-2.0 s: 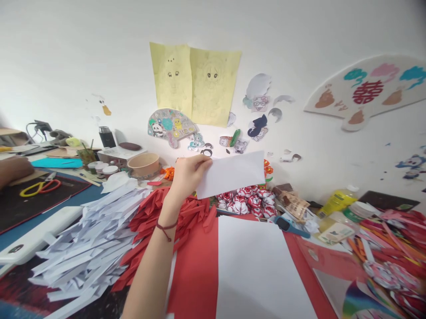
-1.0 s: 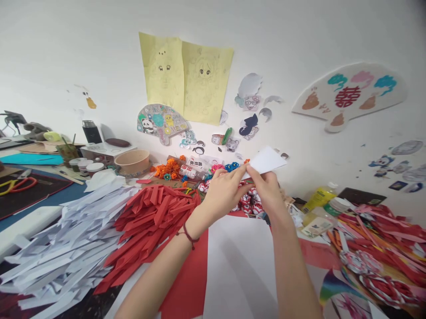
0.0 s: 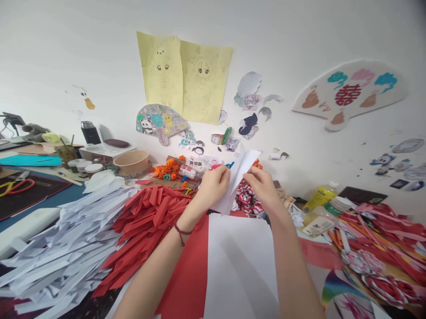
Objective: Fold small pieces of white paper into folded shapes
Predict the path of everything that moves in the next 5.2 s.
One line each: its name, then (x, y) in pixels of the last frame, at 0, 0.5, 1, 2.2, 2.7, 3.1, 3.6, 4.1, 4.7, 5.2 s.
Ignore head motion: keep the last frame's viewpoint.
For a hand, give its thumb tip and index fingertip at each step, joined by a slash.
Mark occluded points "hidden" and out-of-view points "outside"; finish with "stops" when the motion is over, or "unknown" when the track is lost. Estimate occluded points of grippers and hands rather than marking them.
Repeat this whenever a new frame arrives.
small white paper sheet: (236, 178) (223, 183) (216, 198) (219, 180) (233, 178) (223, 177) (234, 190) (225, 207) (229, 213) (230, 216)
left hand: (229, 172)/(228, 182) (204, 160)/(205, 169) (204, 165)/(210, 167) (228, 174)/(240, 165) (245, 196)/(246, 157) (246, 185)/(247, 166) (244, 183)/(234, 176) (245, 185)/(246, 165) (241, 180)/(246, 165) (240, 180)/(239, 188)
right hand: (244, 175)/(242, 178) (255, 175)/(270, 155) (256, 181)/(243, 180) (241, 174)/(237, 182) (247, 176)/(245, 186) (240, 182)/(240, 185) (250, 174)/(248, 170) (242, 175)/(241, 178) (245, 171)/(247, 172) (251, 168)/(254, 169)

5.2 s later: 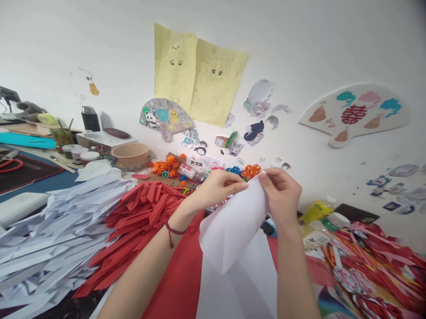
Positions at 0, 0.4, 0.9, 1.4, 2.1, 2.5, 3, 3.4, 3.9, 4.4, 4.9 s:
small white paper sheet: (234, 222) (236, 219) (242, 205) (267, 198) (254, 195) (244, 208) (241, 202) (239, 202) (245, 195) (245, 194) (240, 203)
left hand: (249, 185)/(245, 194) (250, 187)/(246, 193) (247, 190)/(245, 192) (252, 194)/(251, 191) (241, 185)/(231, 188) (248, 187)/(246, 191) (243, 183)/(237, 188) (240, 182)/(234, 188) (229, 173)/(223, 179) (227, 172)/(226, 178) (229, 180)/(233, 188)
right hand: (260, 174)/(262, 176) (262, 174)/(263, 176) (283, 171)/(285, 173) (323, 180)/(320, 184) (281, 176)/(288, 172) (273, 176)/(274, 174) (249, 185)/(248, 183) (248, 184)/(247, 189) (269, 180)/(266, 184) (265, 180)/(262, 184) (244, 185)/(241, 186)

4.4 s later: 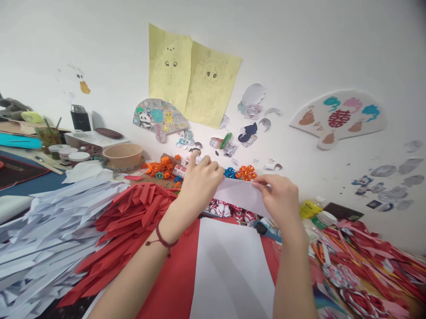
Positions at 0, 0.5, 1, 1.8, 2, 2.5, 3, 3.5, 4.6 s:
small white paper sheet: (238, 194) (234, 203) (232, 206) (204, 180) (207, 179) (232, 195) (238, 196) (238, 195) (238, 202)
left hand: (221, 173)/(219, 179) (223, 181)/(227, 188) (219, 178)/(225, 185) (182, 160)/(191, 164) (184, 161)/(194, 164) (226, 182)/(227, 185) (232, 186)/(231, 188) (228, 183)/(226, 185) (232, 187)/(229, 189)
right hand: (257, 181)/(254, 184) (237, 185)/(234, 187) (237, 187)/(234, 189) (251, 185)/(249, 188) (253, 178)/(251, 176) (235, 182)/(234, 186) (246, 185)/(243, 192) (253, 186)/(250, 192) (246, 188)/(241, 187)

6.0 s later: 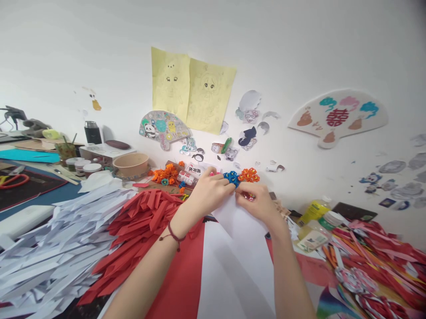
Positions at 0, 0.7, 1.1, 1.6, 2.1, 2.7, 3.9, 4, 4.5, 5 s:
small white paper sheet: (231, 213) (223, 202) (217, 193) (220, 190) (218, 186) (250, 176) (246, 177) (243, 178) (231, 202) (228, 230)
left hand: (227, 185)/(225, 193) (209, 172)/(213, 180) (200, 167)/(206, 174) (201, 169)/(207, 176) (192, 161)/(200, 165) (222, 172)/(224, 175) (217, 171)/(221, 169) (213, 168)/(218, 167) (228, 178)/(232, 178) (230, 180)/(233, 171)
right hand: (240, 196)/(242, 201) (241, 195)/(242, 201) (242, 195)/(242, 201) (249, 192)/(251, 197) (265, 190)/(266, 195) (251, 199)/(242, 184) (256, 185)/(260, 195) (262, 187)/(262, 197) (255, 177)/(253, 176) (243, 186)/(239, 187)

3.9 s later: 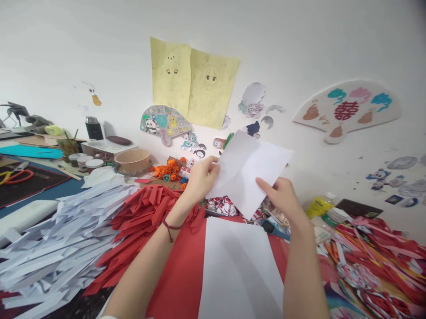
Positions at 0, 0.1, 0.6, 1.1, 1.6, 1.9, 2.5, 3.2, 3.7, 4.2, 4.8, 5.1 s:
small white paper sheet: (249, 173) (245, 173) (233, 197) (230, 226) (227, 234) (229, 231) (232, 234) (237, 237) (233, 232) (233, 221) (229, 225) (231, 225)
left hand: (219, 166)/(223, 164) (215, 163)/(220, 163) (230, 173)/(234, 174) (232, 175)/(236, 166) (241, 183)/(242, 186) (243, 183)/(244, 187) (247, 179)/(246, 184) (246, 177)/(246, 182) (245, 181)/(246, 182) (236, 181)/(235, 184) (221, 181)/(221, 184) (221, 180)/(221, 184)
right hand: (258, 181)/(262, 191) (264, 183)/(265, 192) (258, 172)/(256, 172) (245, 181)/(242, 183) (246, 188)/(239, 190) (246, 188)/(239, 189) (249, 183)/(246, 187) (251, 180)/(246, 185) (250, 183)/(246, 185) (246, 183)/(245, 190) (247, 188)/(246, 192) (247, 187)/(247, 192)

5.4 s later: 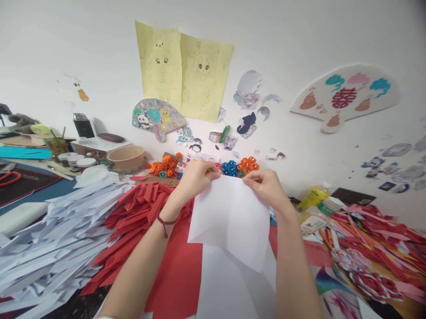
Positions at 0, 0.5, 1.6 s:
small white paper sheet: (229, 218) (234, 209) (236, 187)
left hand: (217, 174)/(218, 177) (218, 173)/(218, 176) (221, 162)/(219, 167)
right hand: (244, 180)/(244, 185) (246, 179)/(246, 183) (264, 167)/(267, 155)

